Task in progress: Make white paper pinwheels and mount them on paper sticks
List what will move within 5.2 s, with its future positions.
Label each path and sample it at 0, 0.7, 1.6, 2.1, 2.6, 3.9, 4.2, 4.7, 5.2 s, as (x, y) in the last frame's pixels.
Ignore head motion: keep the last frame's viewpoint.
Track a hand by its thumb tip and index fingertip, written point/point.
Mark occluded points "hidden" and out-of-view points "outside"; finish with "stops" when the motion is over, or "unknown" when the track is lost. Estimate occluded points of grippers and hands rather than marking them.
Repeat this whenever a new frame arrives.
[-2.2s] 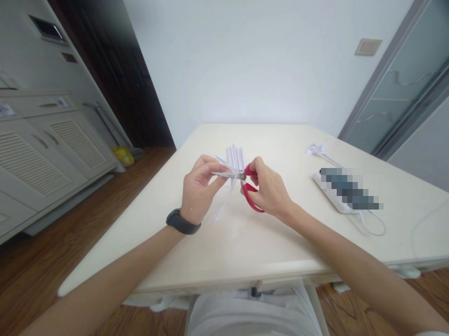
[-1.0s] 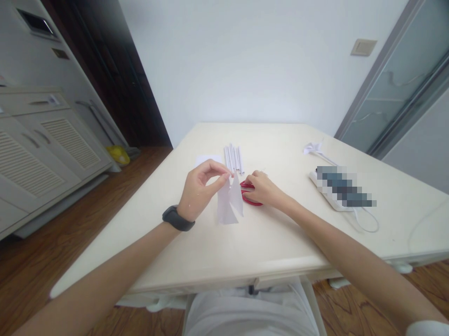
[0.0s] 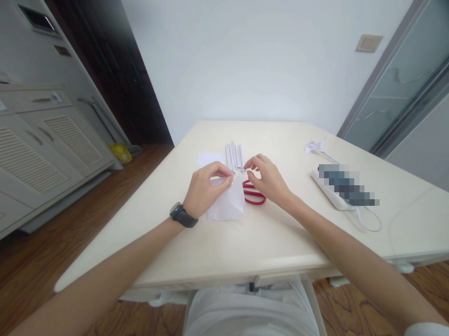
white paper square with diagonal cuts: (228, 198) (222, 204) (223, 200) (232, 202) (240, 203) (239, 198) (239, 195) (246, 186) (244, 188)
right hand: (252, 173)/(246, 171) (236, 198)/(222, 203) (243, 183)/(234, 187) (236, 186)/(240, 185) (240, 183)/(238, 181) (243, 174)/(244, 176) (240, 190)/(239, 190) (246, 179)/(245, 180) (246, 188)/(241, 178)

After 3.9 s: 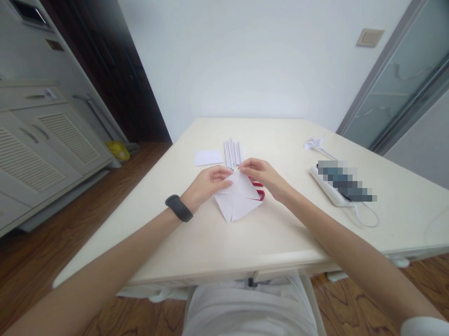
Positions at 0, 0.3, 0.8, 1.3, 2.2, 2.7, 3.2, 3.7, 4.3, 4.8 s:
white paper square with diagonal cuts: (237, 195) (237, 192) (244, 183) (243, 185) (244, 180) (242, 174) (242, 174) (242, 176) (239, 179) (230, 173)
left hand: (234, 181)/(234, 176) (233, 178)/(232, 173) (228, 178)/(227, 171) (230, 178)/(227, 170) (226, 169)/(226, 166) (240, 191)/(241, 179) (240, 191)/(242, 180) (236, 199)/(242, 183) (240, 191)/(245, 179) (232, 175)/(231, 168)
right hand: (241, 171)/(242, 173) (238, 187)/(238, 187) (244, 176)/(243, 177) (244, 185)/(239, 175) (246, 180)/(242, 169) (244, 174)/(246, 162) (243, 174)/(246, 162) (244, 174)/(246, 162) (241, 178)/(242, 165) (244, 168)/(241, 176)

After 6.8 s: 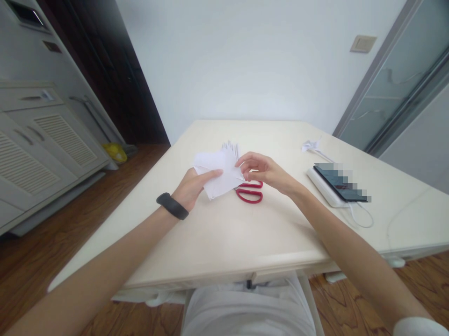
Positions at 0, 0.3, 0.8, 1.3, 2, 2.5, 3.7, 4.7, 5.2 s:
white paper square with diagonal cuts: (222, 173) (225, 177) (227, 182) (229, 185) (230, 185) (229, 184) (230, 181) (229, 183) (228, 184)
left hand: (224, 170)/(226, 161) (227, 175)/(229, 166) (231, 178)/(233, 168) (232, 180)/(235, 171) (232, 180)/(236, 172) (233, 182)/(235, 171) (232, 179)/(231, 167) (231, 182)/(234, 172) (232, 181)/(233, 173)
right hand: (247, 177)/(239, 168) (244, 176)/(243, 177) (240, 177)/(238, 178) (239, 181)/(237, 181) (240, 178)/(239, 180) (240, 177)/(239, 179) (236, 180)/(237, 183) (241, 168)/(240, 163) (242, 168)/(238, 170)

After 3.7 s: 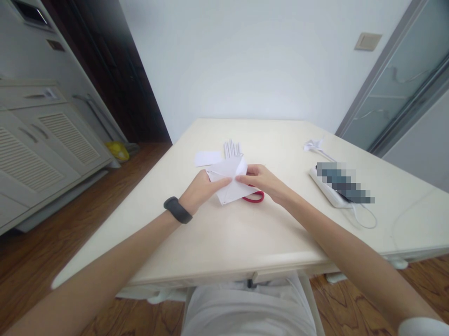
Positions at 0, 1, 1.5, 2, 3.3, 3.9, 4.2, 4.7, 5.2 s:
right hand: (239, 179)/(239, 182) (243, 167)/(243, 162) (245, 168)/(241, 169) (242, 175)/(232, 179) (253, 155)/(246, 167) (243, 169)/(243, 176) (239, 172)/(241, 176) (236, 177)/(240, 181) (239, 173)/(242, 180)

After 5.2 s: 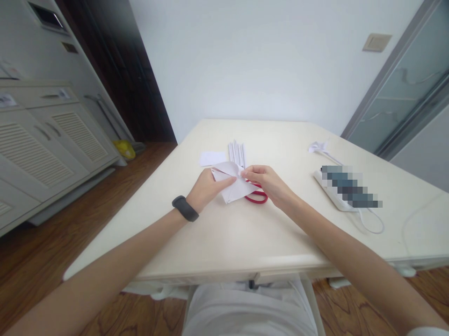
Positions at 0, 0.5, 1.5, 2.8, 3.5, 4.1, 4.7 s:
white paper square with diagonal cuts: (234, 181) (234, 182) (234, 184) (237, 178) (238, 178) (247, 172) (251, 173)
left hand: (238, 177)/(239, 169) (238, 177)/(238, 170) (240, 179)/(241, 173) (239, 176)/(238, 167) (240, 176)/(240, 171) (232, 165)/(239, 163) (244, 182)/(244, 171)
right hand: (244, 173)/(246, 181) (241, 176)/(248, 183) (242, 176)/(247, 183) (242, 174)/(241, 177) (243, 173)/(241, 175) (250, 164)/(247, 167) (250, 167)/(247, 170)

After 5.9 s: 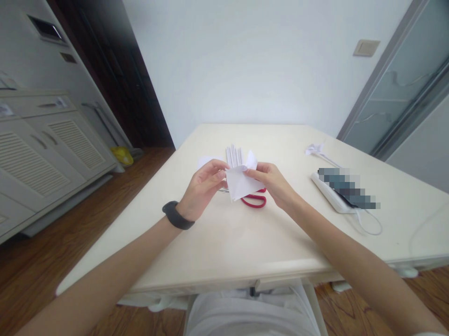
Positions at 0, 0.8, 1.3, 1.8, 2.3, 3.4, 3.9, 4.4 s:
left hand: (226, 171)/(230, 171) (229, 177)/(233, 184) (237, 184)/(242, 183) (237, 181)/(232, 179) (238, 179)/(234, 170) (236, 180)/(228, 171) stops
right hand: (246, 171)/(243, 174) (245, 174)/(242, 178) (244, 174)/(241, 179) (243, 174)/(242, 179) (241, 174)/(239, 178) (238, 176)/(234, 176) stops

